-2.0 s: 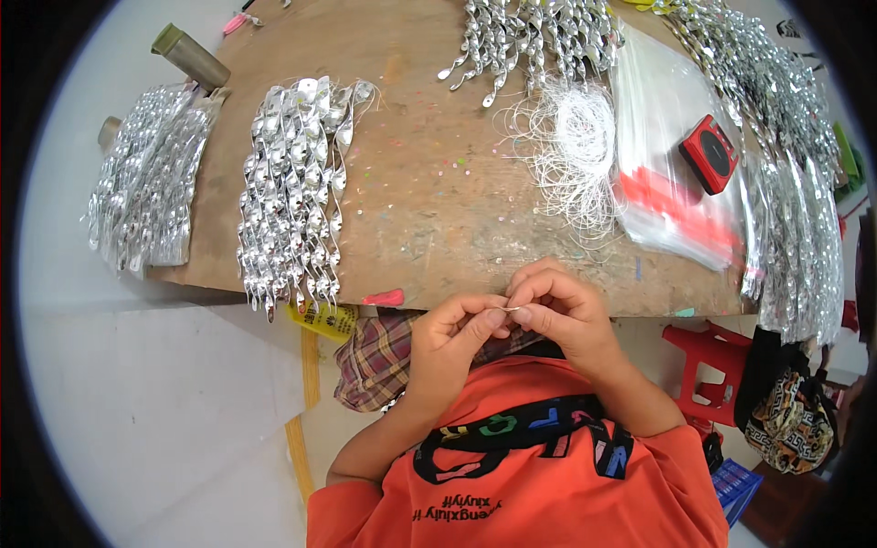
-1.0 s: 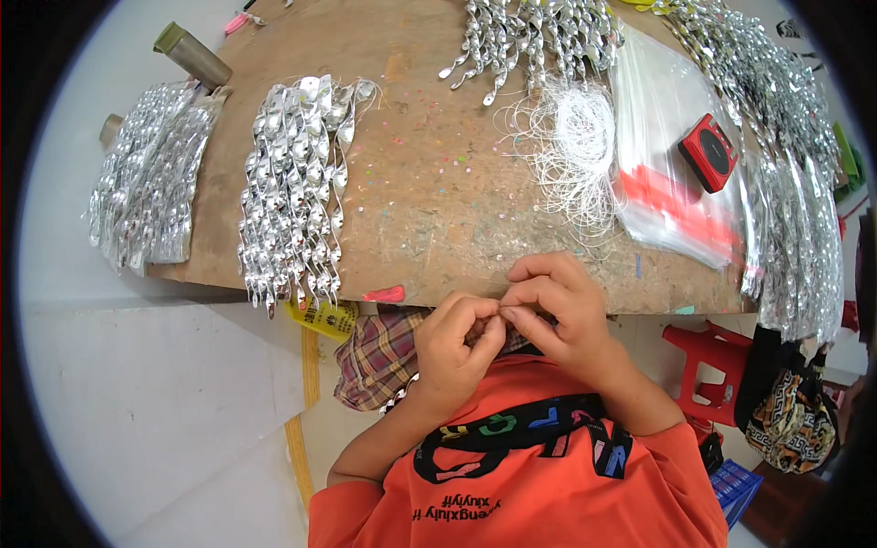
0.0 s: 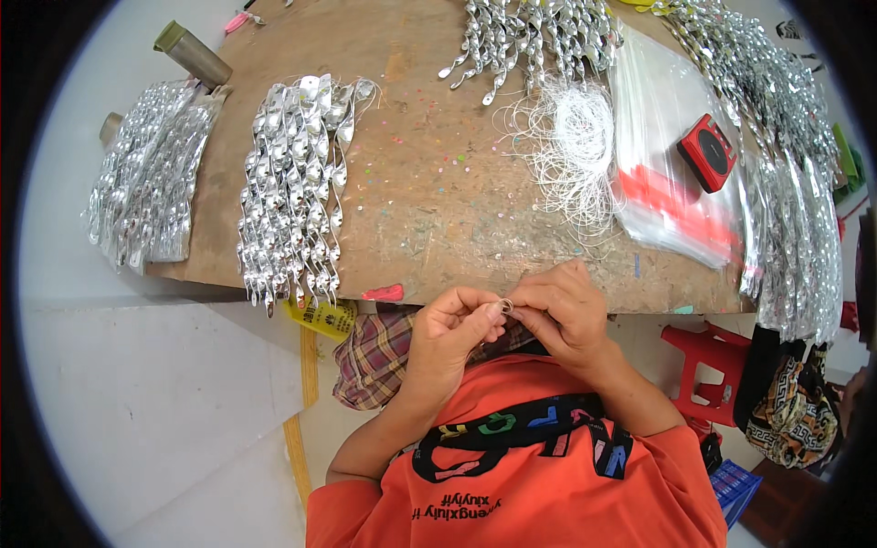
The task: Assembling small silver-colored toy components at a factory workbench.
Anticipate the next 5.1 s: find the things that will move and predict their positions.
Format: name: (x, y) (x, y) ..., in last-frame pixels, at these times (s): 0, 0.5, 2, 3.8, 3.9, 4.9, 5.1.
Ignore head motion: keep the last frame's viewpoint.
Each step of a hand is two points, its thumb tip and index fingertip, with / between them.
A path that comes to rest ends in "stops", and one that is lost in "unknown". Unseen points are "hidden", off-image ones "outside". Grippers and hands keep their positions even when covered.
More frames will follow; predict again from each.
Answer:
twisted silver spiral strip: hidden hidden hidden hidden hidden (495, 51) outside
left hand: (492, 308)/(496, 304) (495, 312)/(499, 304) (443, 317)/(436, 279) outside outside (491, 70)/(515, 48) outside
right hand: (519, 309)/(518, 300) (537, 296)/(539, 292) (609, 233)/(607, 228) (595, 248)/(593, 241) (594, 247)/(592, 240) (583, 281)/(586, 271) (597, 269)/(598, 260)

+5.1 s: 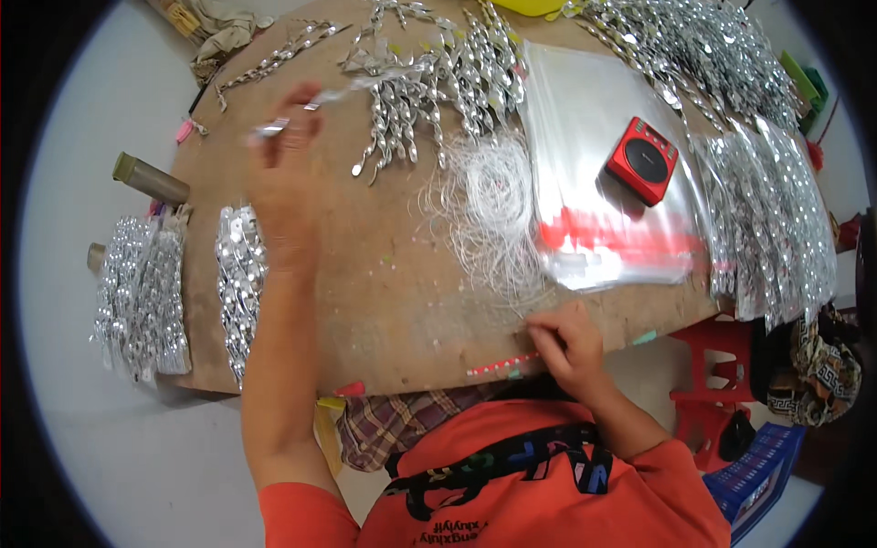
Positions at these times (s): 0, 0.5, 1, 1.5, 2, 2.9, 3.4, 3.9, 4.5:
twisted silver spiral strip: (315, 104) (257, 375) (361, 369) (305, 382) (346, 453) (416, 442) (419, 382) (410, 372) (452, 359)
left hand: (300, 111)/(309, 93) (144, 352)/(149, 315) (338, 342)/(354, 319) (252, 373)/(256, 341) (452, 425)/(449, 394) (456, 379)/(463, 367) (443, 391)/(441, 387) (441, 387)/(436, 387) (458, 382)/(464, 349)
right hand: (537, 330)/(535, 323) (559, 315)/(556, 306) (543, 322)/(540, 316) (438, 429)/(426, 416) (482, 403)/(475, 396) (487, 380)/(486, 378) (464, 371)/(458, 362) (456, 390)/(455, 380) (496, 366)/(493, 362)

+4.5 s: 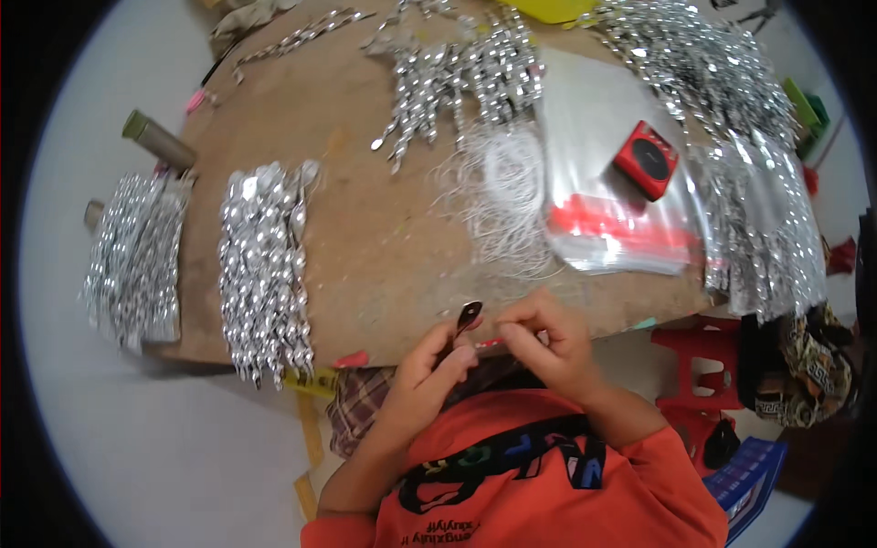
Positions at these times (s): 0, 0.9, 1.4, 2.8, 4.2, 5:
twisted silver spiral strip: (460, 329) (457, 340) (440, 342) (441, 342) (467, 349) (464, 372)
short thin white string: (491, 333) (472, 349) (473, 351) (488, 344) (477, 338) (484, 336)
left hand: (467, 351)/(471, 320) (463, 361)/(471, 332) (463, 361)/(463, 331) (460, 356)/(460, 354) (478, 369)/(477, 350) (470, 337)/(476, 322)
right hand: (506, 333)/(504, 329) (491, 351)/(479, 303) (486, 356)/(478, 298) (495, 350)/(493, 345) (490, 346)/(492, 348) (496, 342)/(495, 334)

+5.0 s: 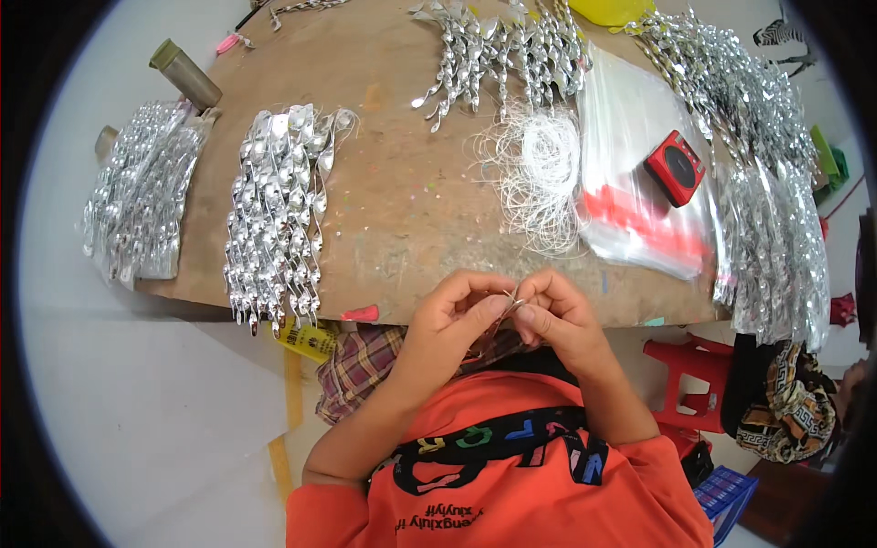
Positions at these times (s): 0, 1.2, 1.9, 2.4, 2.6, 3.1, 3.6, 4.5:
twisted silver spiral strip: (486, 336) (456, 367) (474, 363) (534, 328) (569, 331) (448, 356) (420, 368) (364, 410)
short thin white string: (513, 301) (486, 314) (509, 297) (517, 306) (520, 310) (528, 318) (489, 323) (497, 326)
left hand: (500, 300)/(505, 286) (479, 306)/(469, 299) (499, 312)/(499, 289) (527, 341)/(543, 301) (548, 355)/(570, 320) (454, 371)/(472, 330) (436, 382)/(446, 345) (483, 336)/(492, 326)
right hand: (524, 309)/(523, 302) (501, 323)/(494, 320) (527, 298)/(514, 299) (591, 318)/(576, 316) (618, 312)/(606, 310) (576, 294)/(568, 301) (539, 285)/(535, 291) (515, 317)/(512, 319)

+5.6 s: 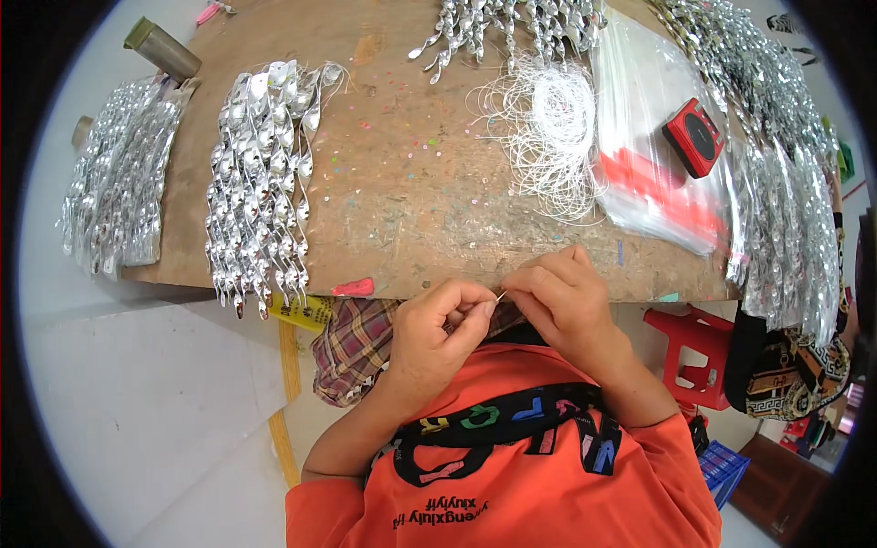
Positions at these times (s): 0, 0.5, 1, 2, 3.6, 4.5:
short thin white string: (500, 296) (511, 289) (504, 293) (507, 273) (505, 289) (493, 299)
left hand: (486, 307)/(486, 301) (493, 303)/(501, 297) (488, 294)/(498, 286) (481, 303)/(481, 295) (488, 297)/(496, 286) (487, 306)/(486, 303)
right hand: (519, 293)/(515, 285) (517, 286)/(518, 282) (511, 292)/(511, 289) (538, 273)/(532, 258) (515, 296)/(516, 288) (508, 300)/(511, 293)

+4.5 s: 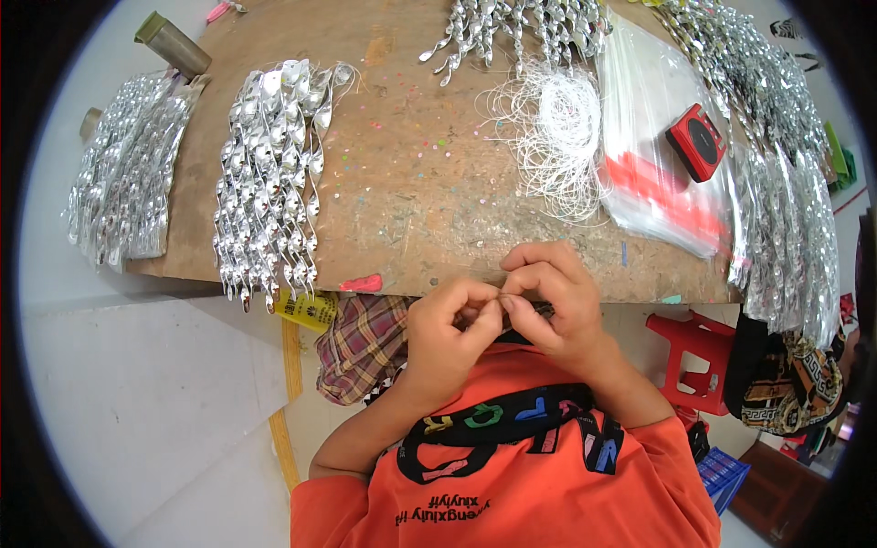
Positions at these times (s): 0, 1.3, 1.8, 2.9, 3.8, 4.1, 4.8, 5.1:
twisted silver spiral strip: (381, 392) (376, 393) hidden (371, 401) (495, 345) (369, 282) (275, 108) hidden
short thin white string: (499, 296) (505, 296) (512, 282) (509, 298) hidden hidden hidden hidden
left hand: (493, 303)/(492, 300) (492, 295)/(496, 295) (486, 300)/(489, 293) (496, 308)/(498, 299) (500, 354)/(508, 331) (383, 299)/(384, 285) (304, 154)/(287, 131) (439, 94)/(434, 72)
right hand: (513, 297)/(517, 290) (515, 299)/(519, 291) (543, 279)/(544, 276) (523, 296)/(526, 295) (632, 237)/(625, 236) (600, 218)/(594, 208) (565, 238)/(563, 224) (559, 238)/(557, 224)

